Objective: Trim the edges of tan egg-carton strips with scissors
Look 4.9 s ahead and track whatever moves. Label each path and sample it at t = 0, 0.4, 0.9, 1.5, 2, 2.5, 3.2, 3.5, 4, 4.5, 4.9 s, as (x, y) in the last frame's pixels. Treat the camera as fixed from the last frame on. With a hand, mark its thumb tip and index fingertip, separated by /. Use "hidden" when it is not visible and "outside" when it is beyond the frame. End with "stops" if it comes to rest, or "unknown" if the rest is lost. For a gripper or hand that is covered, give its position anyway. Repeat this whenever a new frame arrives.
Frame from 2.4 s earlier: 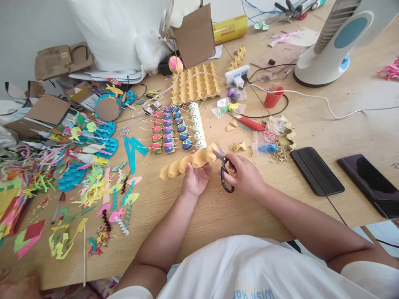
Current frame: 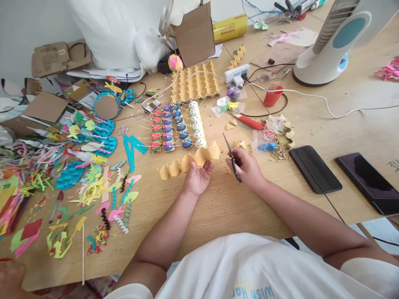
right hand: (225, 160)/(228, 157) (222, 165)/(225, 156) (223, 164)/(225, 156) (221, 165)/(224, 157) (221, 164)/(224, 157) (222, 164)/(224, 159) (220, 163)/(225, 164) (221, 162)/(228, 165) (222, 163)/(227, 162) (228, 165)/(228, 170) (229, 163)/(227, 169)

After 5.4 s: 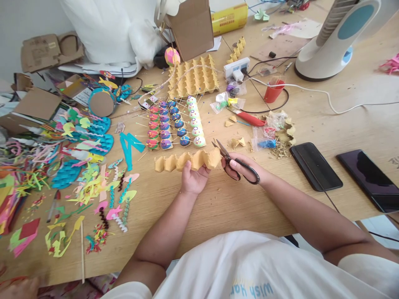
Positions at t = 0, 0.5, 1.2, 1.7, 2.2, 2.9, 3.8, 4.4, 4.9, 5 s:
black-handled scissors: (233, 162) (233, 162) (237, 155) (237, 156) (240, 155) (228, 157) stops
left hand: (188, 156)/(197, 152) (189, 156)/(197, 152) (183, 154)/(197, 151) (183, 156)/(203, 151) (192, 160)/(208, 158) stops
right hand: (229, 162)/(226, 168) (228, 163)/(228, 168) (229, 155)/(230, 158) (222, 161)/(227, 159) (227, 158)/(230, 156) (224, 163)/(224, 152) (222, 165)/(226, 157) (222, 163)/(226, 153) stops

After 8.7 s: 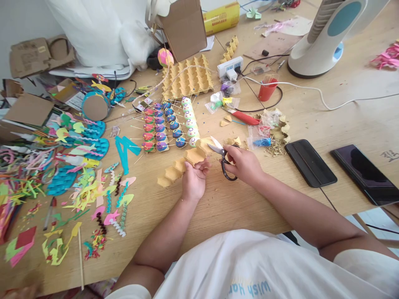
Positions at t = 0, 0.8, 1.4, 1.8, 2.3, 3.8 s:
left hand: (183, 158)/(203, 159) (184, 158)/(204, 160) (183, 158)/(202, 160) (184, 158)/(202, 161) (188, 159)/(200, 161) (187, 158)/(194, 154)

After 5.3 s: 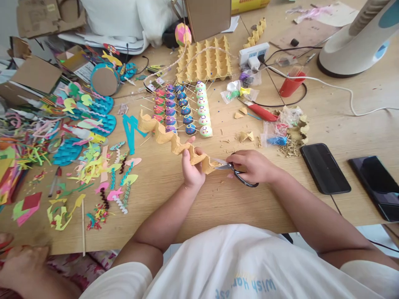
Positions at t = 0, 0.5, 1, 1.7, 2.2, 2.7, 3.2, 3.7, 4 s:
tan egg-carton strip: (178, 145) (178, 144) (178, 144) (178, 143) (184, 143) (191, 141) (166, 155) (171, 161) (173, 160)
black-handled scissors: (234, 169) (234, 171) (235, 169) (235, 169) (238, 160) (237, 161) (229, 164) (230, 161) (231, 160)
left hand: (185, 147)/(194, 139) (184, 147)/(194, 140) (184, 147)/(194, 140) (184, 146)/(194, 141) (187, 145)/(199, 141) (196, 148)/(208, 142) (195, 153)/(193, 142) (204, 155)/(197, 143) (206, 153)/(198, 143)
right hand: (227, 176)/(227, 167) (230, 174)/(230, 170) (233, 170)/(233, 170) (234, 169)/(232, 169) (232, 164)/(233, 159) (228, 167)/(228, 155) (228, 170)/(225, 159) (230, 165)/(228, 154) (231, 163)/(227, 154)

